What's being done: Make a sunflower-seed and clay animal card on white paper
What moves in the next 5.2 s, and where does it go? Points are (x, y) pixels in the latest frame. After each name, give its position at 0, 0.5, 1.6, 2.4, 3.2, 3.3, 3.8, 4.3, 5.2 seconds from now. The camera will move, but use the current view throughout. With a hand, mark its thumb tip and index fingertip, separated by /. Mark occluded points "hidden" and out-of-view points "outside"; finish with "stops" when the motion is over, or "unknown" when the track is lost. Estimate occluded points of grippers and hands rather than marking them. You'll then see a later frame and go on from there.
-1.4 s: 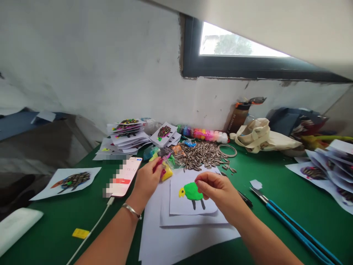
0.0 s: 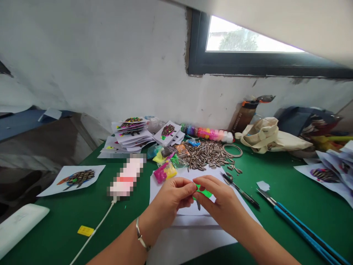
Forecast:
left hand: (198, 184)/(196, 192) (196, 178)/(198, 195) (189, 170)/(189, 177) (187, 171)/(186, 179) (186, 172)/(185, 178) (186, 172)/(185, 179) (187, 174)/(186, 180) stops
right hand: (196, 192)/(191, 186) (194, 192)/(191, 190) (213, 169)/(218, 174) (216, 169)/(218, 177) (214, 169)/(209, 170) (211, 170)/(211, 176) (209, 173)/(207, 175) (206, 176)/(205, 178) (203, 180)/(202, 178)

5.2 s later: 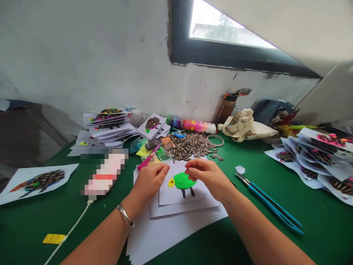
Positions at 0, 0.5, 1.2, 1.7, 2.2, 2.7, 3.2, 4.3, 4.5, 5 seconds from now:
small piece of magenta clay: hidden hidden (166, 173) (166, 175) (165, 178) stops
striped sunflower seed: hidden hidden hidden hidden hidden hidden hidden hidden (203, 177) (196, 174)
left hand: (170, 167)/(170, 174) (166, 166)/(167, 165) (163, 168)/(167, 169) (165, 170)/(166, 177) (165, 172)/(165, 180) (165, 173)/(166, 180) (166, 174)/(168, 179) (161, 174)/(170, 174) (157, 176)/(168, 174) (159, 177)/(167, 175)
right hand: (186, 169)/(186, 168) (190, 165)/(191, 167) (173, 174)/(167, 176) (171, 179)/(166, 181) (173, 181)/(165, 186) (177, 180)/(168, 184) (178, 179)/(169, 182) (200, 172)/(190, 167) (209, 166)/(200, 162) (206, 175)/(202, 180)

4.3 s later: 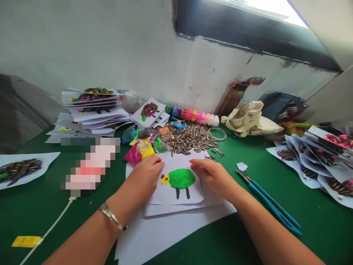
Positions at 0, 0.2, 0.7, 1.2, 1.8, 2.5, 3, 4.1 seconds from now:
white card with green clay animal: (178, 182) (178, 182) (179, 183) (178, 185) (173, 182) (169, 178) stops
striped sunflower seed: hidden (204, 174) (197, 171) (189, 168) (171, 173) stops
left hand: (157, 169)/(166, 169) (153, 171)/(165, 168) (155, 173)/(164, 170) (157, 170)/(162, 169) (163, 180)/(169, 175) (163, 182)/(170, 177) (166, 184)/(171, 181) (166, 184)/(170, 179)
right hand: (201, 168)/(189, 162) (211, 163)/(201, 158) (206, 171)/(201, 177) (192, 167)/(190, 169) (175, 173)/(173, 173) (171, 175)/(170, 174) (172, 174)/(170, 176) (186, 153)/(183, 156)

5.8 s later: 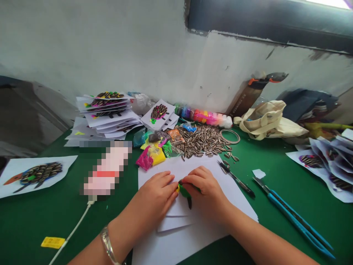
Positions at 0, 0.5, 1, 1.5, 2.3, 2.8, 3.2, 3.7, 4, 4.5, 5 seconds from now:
striped sunflower seed: hidden hidden hidden hidden hidden hidden (193, 183) (184, 187) (183, 186) (181, 185) (180, 184)
right hand: (184, 183)/(182, 185) (184, 183)/(181, 186) (190, 181)/(189, 185) (189, 180)/(188, 183) (185, 158)/(184, 161) (203, 161)/(200, 162) (196, 187)/(193, 189) (190, 189)/(187, 194) (191, 188)/(184, 194) (188, 185)/(183, 192) (186, 183)/(181, 190)

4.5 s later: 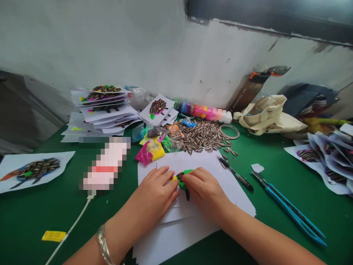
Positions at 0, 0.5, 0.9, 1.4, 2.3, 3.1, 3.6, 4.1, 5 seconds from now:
striped sunflower seed: hidden hidden hidden hidden hidden (223, 148) (184, 185) stops
right hand: (188, 180)/(182, 186) (185, 178)/(181, 184) (184, 178)/(179, 184) (185, 177)/(181, 180) (215, 151)/(210, 152) (224, 151)/(220, 150) (190, 186)/(182, 189) (187, 183)/(181, 187) (187, 182)/(188, 191)

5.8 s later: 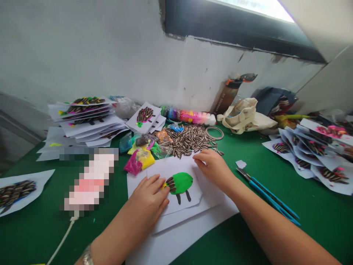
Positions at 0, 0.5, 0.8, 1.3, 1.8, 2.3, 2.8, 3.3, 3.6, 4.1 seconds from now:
striped sunflower seed: hidden (187, 153) (187, 155) (185, 161) (178, 177) stops
left hand: (164, 197)/(171, 191) (164, 198)/(170, 191) (164, 198)/(171, 192) (165, 193)/(170, 184) stops
right hand: (197, 159)/(192, 162) (192, 154)/(188, 156) (194, 155)/(190, 157) (194, 166)/(184, 165) (181, 174)/(177, 180) (181, 175)/(176, 179) (178, 176)/(174, 179) (177, 175)/(174, 180) (176, 177)/(173, 180) (178, 175)/(176, 179)

